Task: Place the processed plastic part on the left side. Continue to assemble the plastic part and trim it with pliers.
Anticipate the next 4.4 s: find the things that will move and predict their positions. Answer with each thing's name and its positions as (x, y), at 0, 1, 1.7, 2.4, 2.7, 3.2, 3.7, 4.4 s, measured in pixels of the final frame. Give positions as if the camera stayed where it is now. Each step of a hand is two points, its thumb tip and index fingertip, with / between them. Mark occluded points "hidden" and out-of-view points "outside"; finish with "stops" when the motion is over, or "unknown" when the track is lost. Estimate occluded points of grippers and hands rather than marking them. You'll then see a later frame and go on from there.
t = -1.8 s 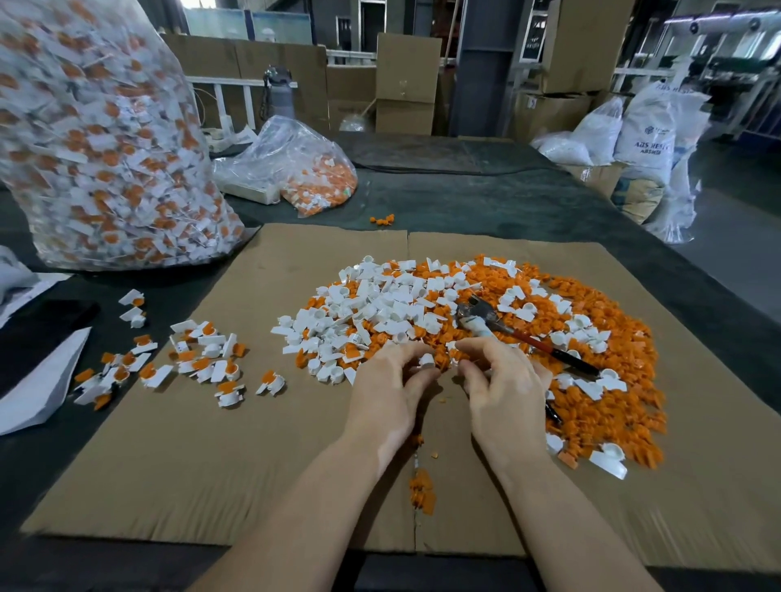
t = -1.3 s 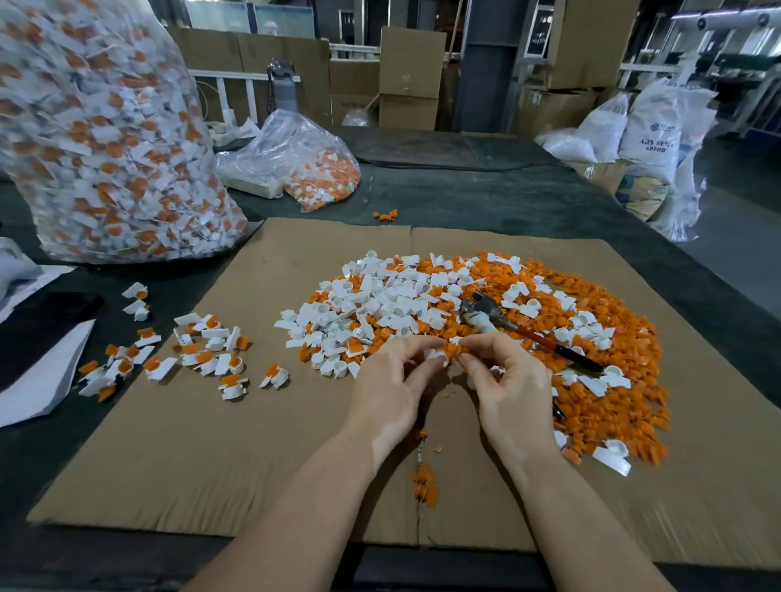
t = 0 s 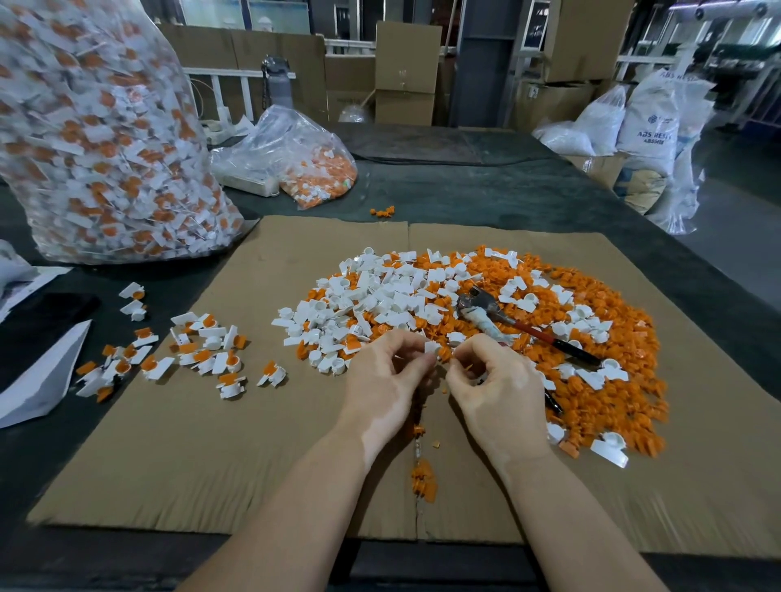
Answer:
red-handled pliers: (510, 326) (510, 326) (510, 326) (503, 328) (487, 330) (475, 355) (473, 355) (501, 333)
white plastic clip: (431, 348) (423, 347) (424, 349) (419, 333) (420, 326) (416, 313) (415, 313) (404, 333)
small orange plastic insert: (445, 354) (435, 354) (437, 355) (433, 337) hidden hidden hidden hidden
left hand: (434, 350)/(435, 345) (424, 351)/(428, 337) (431, 349)/(434, 339) (428, 335)/(428, 326) (425, 327)/(422, 320) (410, 317)/(410, 312) (412, 313)/(409, 310) (397, 330)/(406, 318)
right hand: (454, 362)/(456, 370) (449, 353)/(443, 336) (436, 362)/(429, 337) (500, 346)/(521, 336) (482, 333)/(499, 343) (463, 354)/(475, 385) (452, 352)/(470, 370) (476, 340)/(510, 323)

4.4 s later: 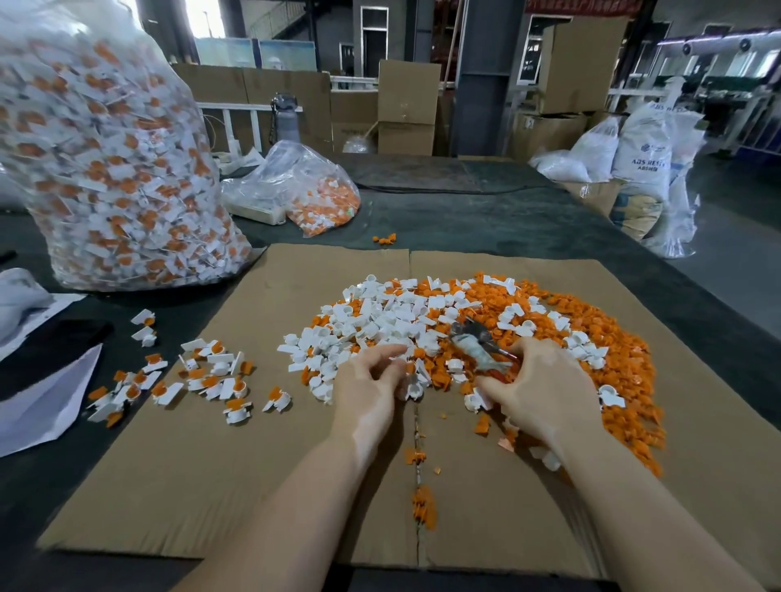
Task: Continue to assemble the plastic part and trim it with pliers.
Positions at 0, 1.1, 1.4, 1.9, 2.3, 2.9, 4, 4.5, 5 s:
white plastic clip: (404, 359) (425, 386) (426, 382) (375, 389) (336, 394) (278, 403) stops
white plastic clip: hidden hidden hidden hidden hidden (371, 384) (434, 378) (430, 374) (426, 375)
left hand: (398, 356)/(406, 344) (441, 392)/(442, 368) (431, 377)/(438, 364) (307, 387)/(308, 386) (330, 374)/(320, 365) (376, 379)/(378, 367) (436, 378)/(435, 374) (431, 372)/(434, 372) (432, 372)/(439, 362)
right hand: (474, 366)/(507, 349) (440, 389)/(434, 391) (450, 376)/(445, 373) (450, 382)/(448, 378) (456, 383)/(452, 379) (439, 390)/(450, 380) (447, 387)/(451, 388) (446, 378)/(444, 365) (440, 385)/(434, 363)

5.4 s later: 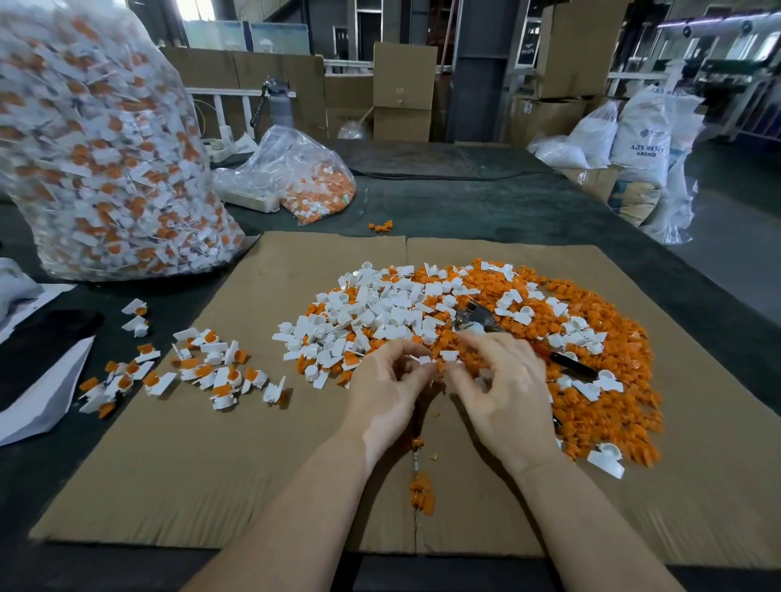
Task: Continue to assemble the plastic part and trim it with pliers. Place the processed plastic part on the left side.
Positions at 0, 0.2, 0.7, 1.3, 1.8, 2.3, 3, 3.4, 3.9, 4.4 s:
red-handled pliers: (503, 333) (500, 340) (501, 340) (473, 355) (476, 358) (482, 352) (506, 341) stops
white plastic clip: (422, 360) (423, 357) (417, 346) (414, 323) (415, 321) (411, 328) (413, 347) (428, 358) hidden hidden
small orange plastic insert: (437, 365) (437, 362) (430, 350) hidden hidden hidden hidden hidden hidden hidden
left hand: (437, 359)/(437, 352) (435, 356)/(438, 347) (426, 348)/(424, 340) (413, 324)/(413, 319) (417, 324)/(414, 319) (409, 328)/(408, 324) (416, 351)/(422, 330) (419, 356)/(425, 343) (325, 372)/(347, 373) (374, 356)/(375, 346)
right hand: (450, 360)/(459, 334) (497, 338)/(521, 332) (493, 337)/(517, 338) (458, 359)/(477, 386) (452, 356)/(472, 369) (449, 350)/(478, 360) (453, 361)/(448, 347) (444, 373)/(440, 360) (460, 370)/(451, 361) (467, 382)/(480, 376)

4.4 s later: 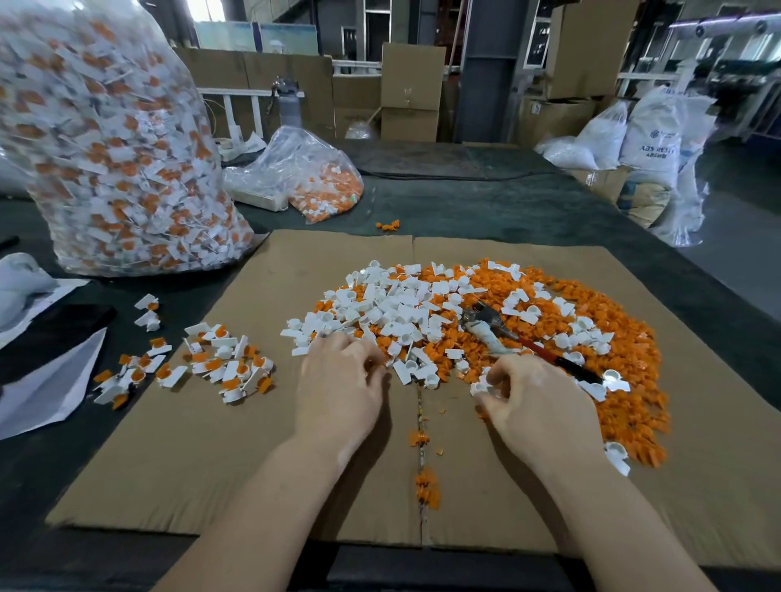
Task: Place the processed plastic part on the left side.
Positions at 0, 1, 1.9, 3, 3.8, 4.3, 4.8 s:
left hand: (381, 352)/(382, 343) (431, 343)/(437, 338) (435, 353)/(444, 347) (435, 351)/(441, 348) (438, 355)/(446, 350) (439, 353)/(446, 351) (425, 348)/(437, 338)
right hand: (473, 380)/(486, 374) (461, 357)/(459, 343) (445, 367)/(459, 382) (444, 367)/(459, 381) (448, 364)/(460, 382) (448, 369)/(459, 383) (439, 372)/(437, 344)

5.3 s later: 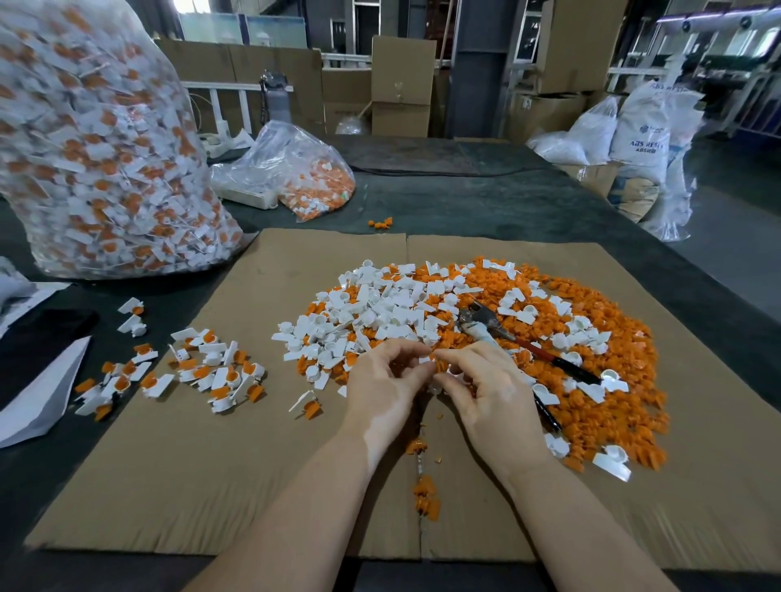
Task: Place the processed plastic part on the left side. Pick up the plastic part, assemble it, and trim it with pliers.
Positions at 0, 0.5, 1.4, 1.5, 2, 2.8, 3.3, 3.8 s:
red-handled pliers: (511, 342) (505, 345) (481, 346) (480, 345) (481, 353) (521, 341) stops
white plastic clip: (426, 361) (422, 350) (422, 308) (422, 308) (416, 311) (429, 356) (435, 358) (438, 364)
left hand: (433, 360)/(434, 348) (428, 354)/(429, 340) (419, 310)/(417, 302) (419, 308)/(417, 302) (413, 316)/(409, 307) (424, 352)/(432, 337) (441, 374)/(444, 343) (447, 376)/(449, 348)
right hand: (437, 374)/(436, 352) (496, 364)/(525, 357) (467, 353)/(480, 378) (463, 348)/(481, 371) (458, 351)/(477, 355) (439, 372)/(433, 363) (460, 370)/(451, 355) (448, 374)/(448, 374)

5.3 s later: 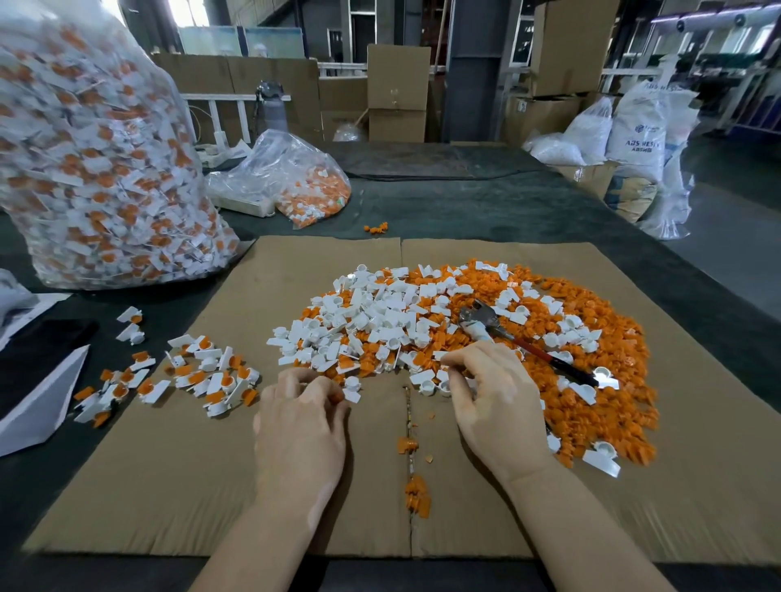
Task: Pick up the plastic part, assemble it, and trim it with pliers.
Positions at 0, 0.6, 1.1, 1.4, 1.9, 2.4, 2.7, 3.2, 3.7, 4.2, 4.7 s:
white plastic clip: hidden hidden hidden hidden (419, 331) (419, 334) (415, 337) (421, 343) (426, 347) (435, 355) (425, 352)
left hand: (342, 392)/(339, 383) (416, 369)/(419, 354) (427, 359)/(422, 348) (422, 341)/(421, 336) (423, 333)/(425, 331) (416, 338)/(420, 333) (409, 334)/(415, 338) (419, 342)/(423, 344) (428, 346)/(431, 349) (436, 356)/(441, 357) (426, 348)/(431, 347)
right hand: (453, 371)/(445, 365) (490, 425)/(477, 404) (452, 369)/(448, 368) (431, 375)/(441, 362) (442, 363)/(450, 357) (447, 365)/(450, 352) (460, 360)/(455, 345) (455, 361)/(454, 354) (444, 361)/(452, 370) (446, 365)/(459, 383) (435, 369)/(439, 347)

